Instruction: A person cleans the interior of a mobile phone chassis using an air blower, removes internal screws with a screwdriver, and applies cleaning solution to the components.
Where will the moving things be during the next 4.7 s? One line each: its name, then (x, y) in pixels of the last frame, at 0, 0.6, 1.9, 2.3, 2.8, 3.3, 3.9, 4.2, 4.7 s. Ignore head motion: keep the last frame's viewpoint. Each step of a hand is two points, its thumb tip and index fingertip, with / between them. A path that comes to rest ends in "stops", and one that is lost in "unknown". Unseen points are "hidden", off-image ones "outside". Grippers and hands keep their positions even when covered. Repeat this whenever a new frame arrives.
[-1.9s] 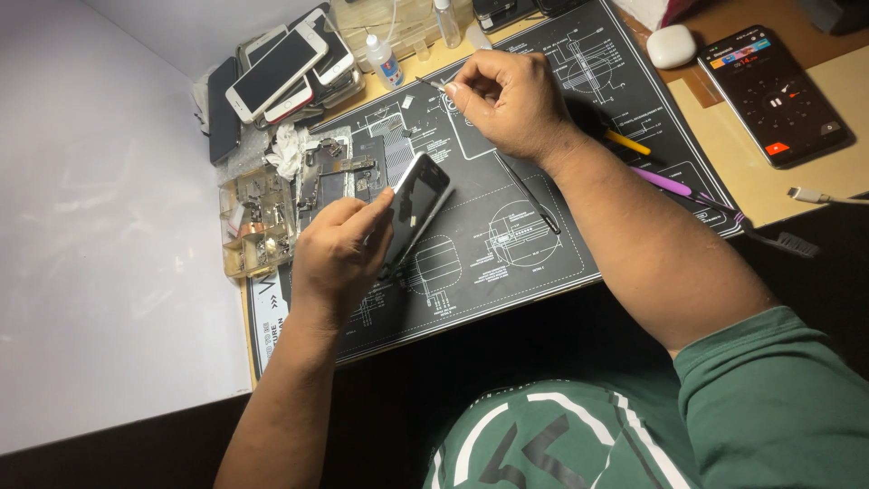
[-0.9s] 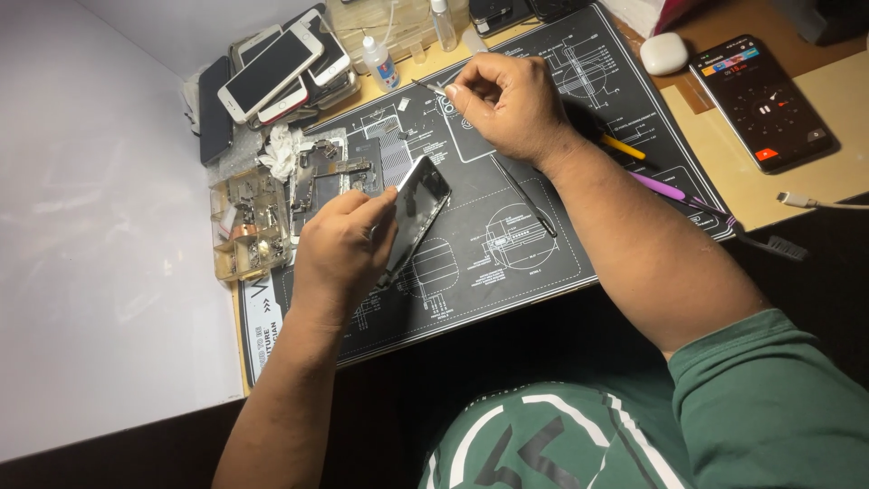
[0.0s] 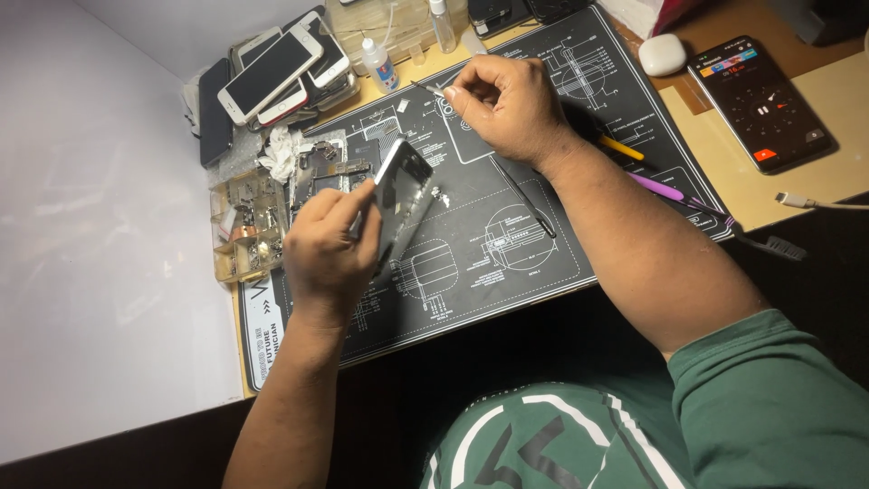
silver phone chassis: (399, 201) (406, 210) (454, 252) (466, 257) stops
grey air blower with yellow nozzle: (580, 121) (580, 121) (565, 77) (530, 270) (499, 307) (509, 281) (515, 279) (511, 273) (507, 273)
left hand: (373, 204)/(371, 187) (383, 206)/(388, 195) (426, 256)/(424, 229) (437, 257)/(436, 237) (425, 246)/(429, 235) stops
right hand: (448, 90)/(460, 99) (448, 89)/(459, 98) (545, 112)/(576, 42) (502, 287)/(530, 239) (495, 323)/(487, 290) (502, 290)/(500, 262) (496, 284)/(509, 252) (505, 277)/(502, 259) (489, 279)/(504, 243)

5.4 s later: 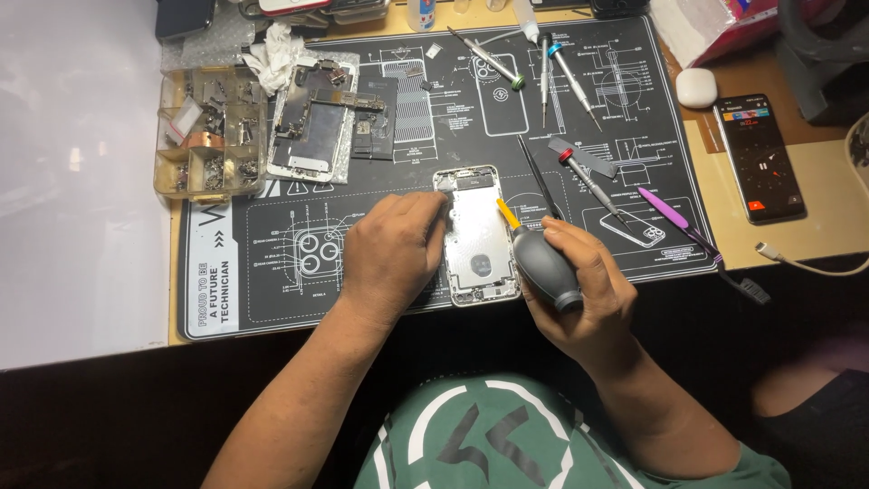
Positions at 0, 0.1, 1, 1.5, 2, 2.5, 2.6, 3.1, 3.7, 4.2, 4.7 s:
grey air blower with yellow nozzle: (543, 265) (542, 266) (543, 251) (550, 253) (535, 243) (547, 254) (545, 255) (537, 256) (529, 257) (543, 260) (574, 231)
right hand: (522, 272)/(545, 234) (517, 270)/(545, 232) (515, 253)/(549, 215) (534, 246)/(551, 221) (520, 247)/(533, 218) (528, 247)/(550, 221) (521, 251)/(549, 223) (524, 248)/(528, 228) (504, 263)/(525, 223) (525, 259)/(539, 227) (535, 263)/(568, 193)

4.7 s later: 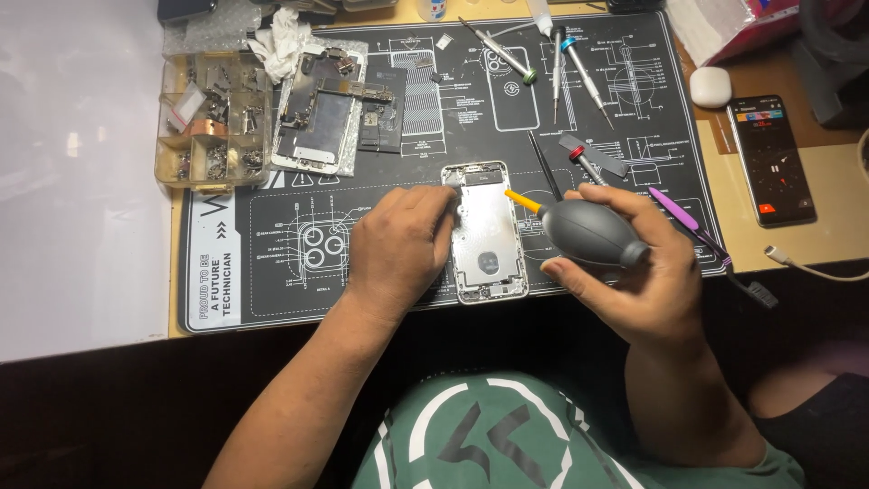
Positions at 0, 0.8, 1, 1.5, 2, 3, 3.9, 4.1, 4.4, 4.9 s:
grey air blower with yellow nozzle: (588, 232) (590, 237) (591, 235) (598, 185) (621, 150) (610, 141) (605, 134) (602, 137) (577, 146) (553, 147)
right hand: (547, 264)/(583, 194) (562, 245)/(583, 202) (562, 250)/(592, 195) (587, 175)/(588, 157) (615, 136)/(618, 117) (596, 129)/(605, 110) (586, 135)/(594, 118) (582, 140)/(597, 108) (559, 158)/(567, 116) (545, 144)/(541, 128)

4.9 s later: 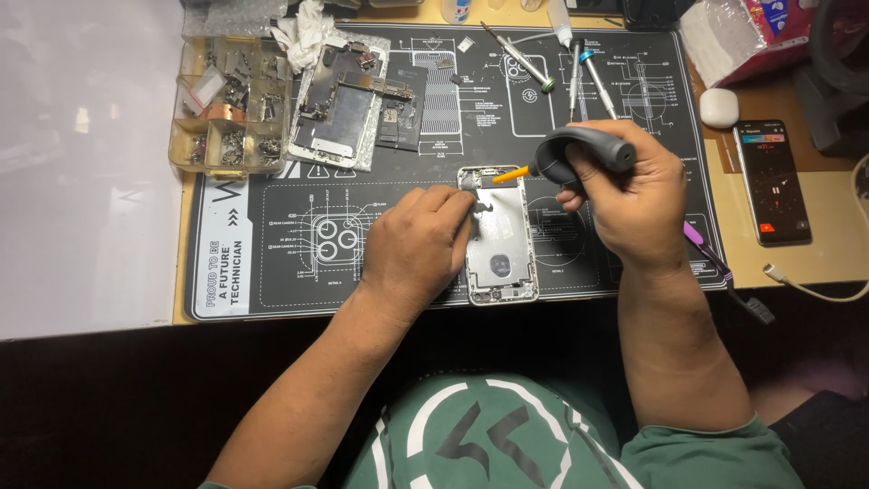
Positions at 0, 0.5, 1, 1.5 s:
grey air blower with yellow nozzle: (577, 151) (566, 161) (568, 174) (589, 177)
right hand: (569, 147)/(566, 132) (548, 178)/(569, 127) (547, 183)/(565, 140) (576, 176)/(587, 152)

